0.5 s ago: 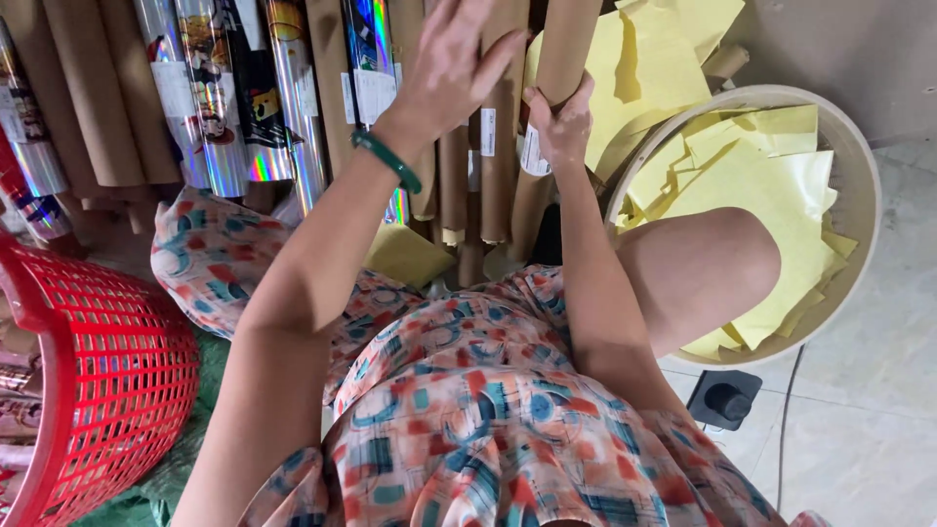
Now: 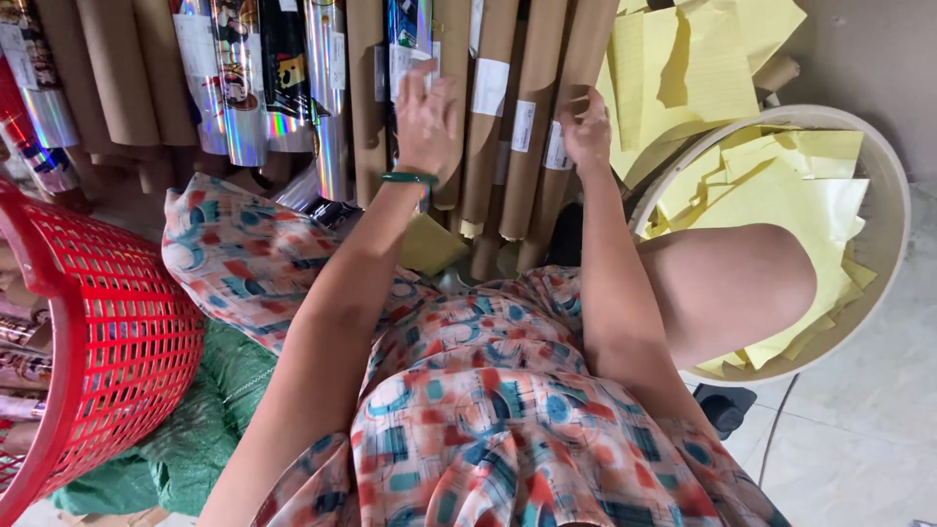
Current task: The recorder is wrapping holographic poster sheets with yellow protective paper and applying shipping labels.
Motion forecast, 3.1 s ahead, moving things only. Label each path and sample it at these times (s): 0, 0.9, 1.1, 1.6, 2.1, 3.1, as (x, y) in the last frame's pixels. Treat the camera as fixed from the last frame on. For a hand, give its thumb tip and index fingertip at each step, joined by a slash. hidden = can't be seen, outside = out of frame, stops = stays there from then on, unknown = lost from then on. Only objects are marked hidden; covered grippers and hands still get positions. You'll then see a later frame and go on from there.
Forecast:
brown paper-wrapped tube with white label: (572, 100) (570, 74) stops
silver holographic poster roll with white label: (410, 66) (439, 89) (473, 92) (472, 78) (471, 65) (497, 70)
left hand: (450, 104)/(454, 78) (451, 120)/(427, 92) (474, 137)/(459, 99) (485, 143)/(461, 99) (484, 146)/(456, 94) (473, 148)/(463, 125)
right hand: (563, 110)/(596, 85) (494, 108)/(491, 101) (490, 105)/(486, 97) (493, 110)/(490, 94) (491, 117)/(493, 87) (511, 115)/(515, 85)

